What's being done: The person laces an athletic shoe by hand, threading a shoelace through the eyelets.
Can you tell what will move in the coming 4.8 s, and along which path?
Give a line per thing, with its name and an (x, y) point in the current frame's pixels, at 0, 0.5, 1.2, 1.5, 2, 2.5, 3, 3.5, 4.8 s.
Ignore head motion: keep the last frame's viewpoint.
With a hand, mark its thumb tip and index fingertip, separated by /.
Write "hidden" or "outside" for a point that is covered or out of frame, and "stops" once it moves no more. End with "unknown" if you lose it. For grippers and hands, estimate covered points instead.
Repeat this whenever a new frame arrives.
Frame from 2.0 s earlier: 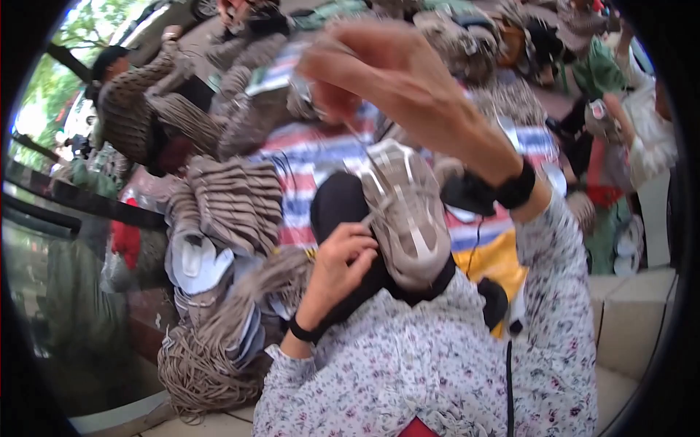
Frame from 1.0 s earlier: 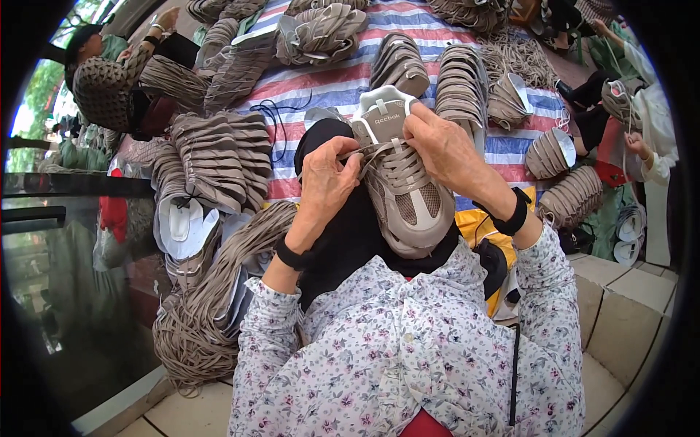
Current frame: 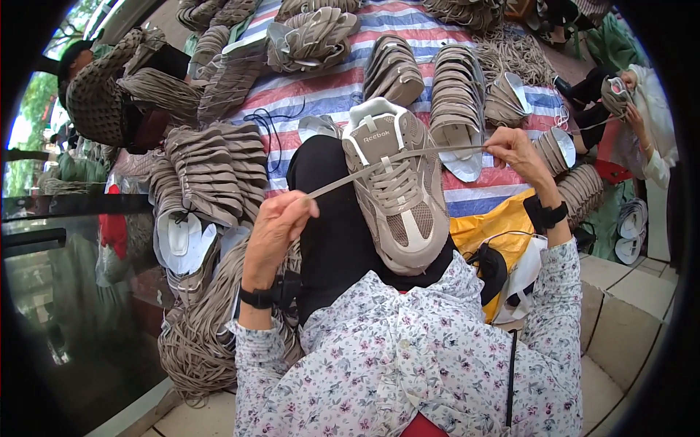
left hand: (307, 198)/(313, 215) (174, 255)/(176, 253) (135, 292)/(132, 283) (144, 275)/(135, 260) (333, 160)/(342, 161) (358, 173)/(359, 183) (360, 171)/(349, 179) (351, 172)/(350, 178) (352, 186)/(351, 187)
right hand: (489, 149)/(487, 149) (520, 152)/(516, 149) (569, 169)/(568, 163) (562, 182)/(562, 179) (442, 138)/(438, 133) (431, 158)/(430, 161) (417, 153)/(420, 159) (410, 141)/(414, 137) (433, 83)/(432, 88)

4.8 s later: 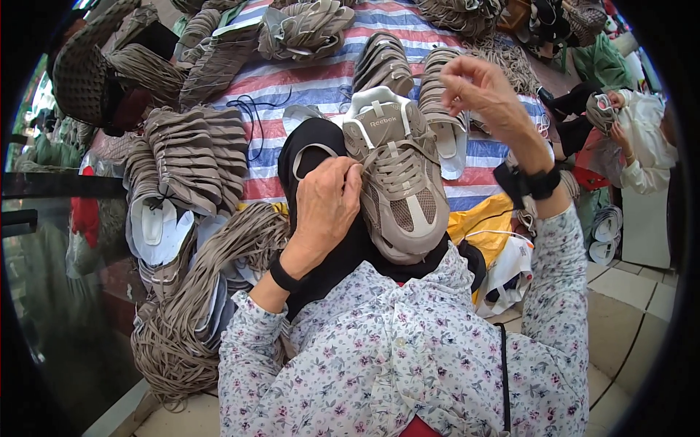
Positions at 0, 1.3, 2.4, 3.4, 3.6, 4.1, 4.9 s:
left hand: (357, 168)/(355, 170) (381, 153)/(389, 148) (386, 133)/(393, 131) (383, 138)/(377, 139) (308, 116)/(310, 114) (186, 158)/(186, 157) (340, 146)/(345, 139)
right hand: (447, 78)/(444, 83) (482, 74)/(473, 73) (417, 141)/(417, 140) (420, 146)/(420, 152) (415, 139)/(416, 164) (429, 137)/(431, 145) (427, 152)/(423, 151)

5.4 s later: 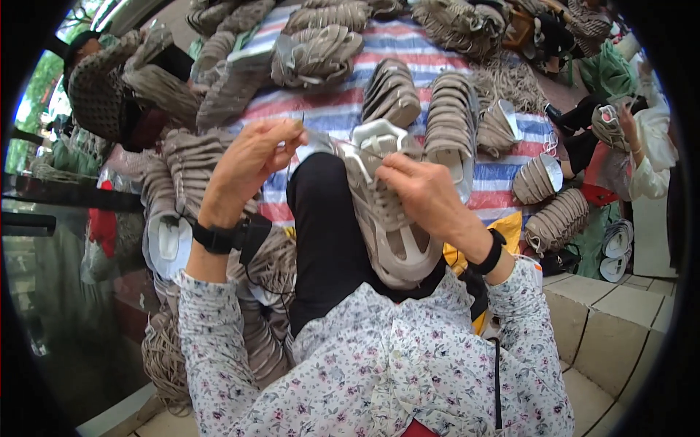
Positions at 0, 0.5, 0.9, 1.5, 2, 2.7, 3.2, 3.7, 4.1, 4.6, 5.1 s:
flat taupe shoelace: (382, 188) (384, 203) (389, 186) (414, 207) (393, 202) (390, 191) (387, 194) (390, 197) (394, 199) (389, 199) (395, 195)
left hand: (302, 125)/(304, 146) (251, 161)/(256, 170) (169, 190)/(179, 182) (82, 258)/(84, 245) (89, 306)/(78, 271) (335, 175)/(340, 181) (352, 183)/(354, 189) (359, 186)/(357, 195) (359, 182)/(350, 190) (357, 178)/(351, 193) (378, 189)/(372, 181)
right hand: (400, 187)/(389, 178) (377, 190)/(374, 181) (438, 132)/(429, 134) (599, 137)/(598, 132) (457, 154)/(447, 152) (415, 161)/(411, 159) (406, 157)/(399, 152) (377, 169)/(378, 163) (376, 179)/(373, 175) (372, 182)/(368, 178) (415, 122)/(417, 125)

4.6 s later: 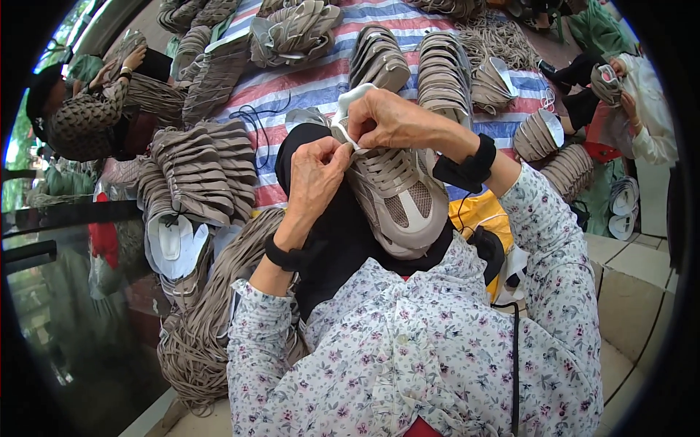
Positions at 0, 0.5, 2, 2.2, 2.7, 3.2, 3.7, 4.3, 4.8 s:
left hand: (348, 143)/(345, 160) (373, 152)/(365, 144) (374, 130)/(377, 125) (379, 124)/(380, 117) (380, 128)/(382, 127) (352, 112)/(349, 110) (317, 120)/(318, 120) (299, 121)/(299, 122) (294, 132)/(294, 135)
right hand: (366, 145)/(361, 141) (405, 75)/(408, 78) (422, 103)/(416, 101) (411, 124)/(407, 123) (401, 131)/(401, 128) (390, 146)/(392, 141) (393, 142)/(396, 138) (387, 151)/(388, 145) (388, 148)/(393, 142)

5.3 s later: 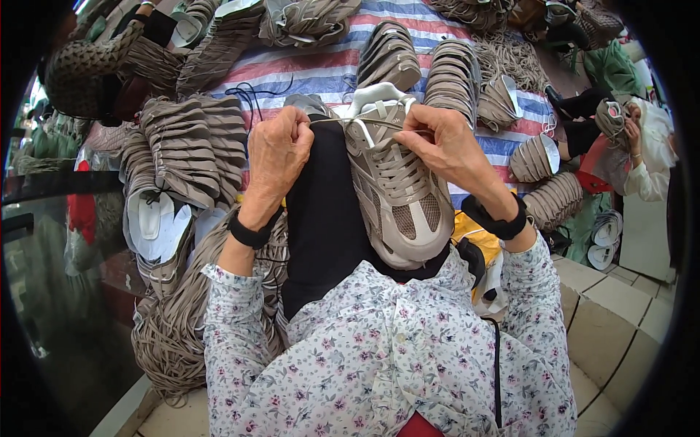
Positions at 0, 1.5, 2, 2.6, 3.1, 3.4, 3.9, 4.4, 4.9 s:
flat taupe shoelace: (393, 161) (393, 153) (398, 162) (410, 165) (400, 156) (393, 156) stops
left hand: (299, 122)/(300, 122) (145, 168)/(147, 167) (126, 109)/(136, 93) (136, 202)/(151, 144) (314, 266)/(325, 203) (318, 177)/(328, 170) (330, 177)/(327, 177) (332, 148)/(334, 153) (335, 144)/(336, 145)
right hand: (400, 132)/(414, 136) (413, 127)/(407, 122) (396, 123)/(390, 120) (418, 124)/(406, 119) (540, 125)/(529, 115) (498, 135)/(489, 143) (459, 133)/(452, 128) (435, 124)/(435, 125) (428, 121)/(434, 122)

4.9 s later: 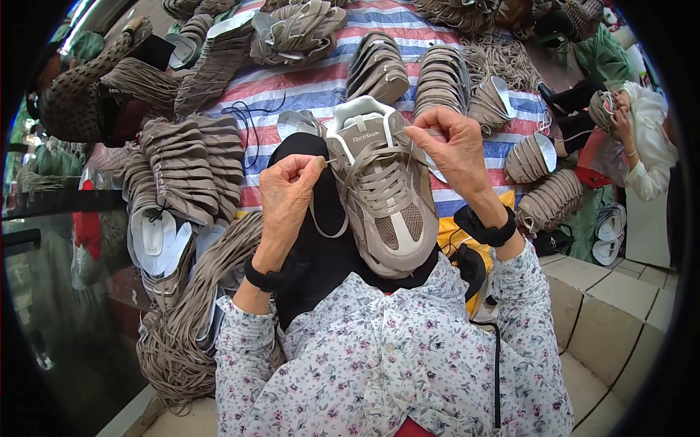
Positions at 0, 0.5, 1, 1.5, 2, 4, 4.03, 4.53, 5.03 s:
left hand: (319, 160)/(321, 162) (324, 157)/(326, 160) (326, 155)/(328, 161) (337, 152)/(337, 161) (344, 155)/(334, 160) (342, 148)/(355, 143) (342, 148)/(355, 140) (373, 136)/(374, 129) (377, 142)/(378, 136)
right hand: (408, 131)/(415, 131) (398, 134)/(404, 136) (394, 123)/(398, 118) (392, 127)/(395, 122) (362, 151)/(359, 144) (508, 55)/(503, 55) (505, 57)/(499, 57) (404, 140)/(403, 138) (404, 141)/(402, 140)

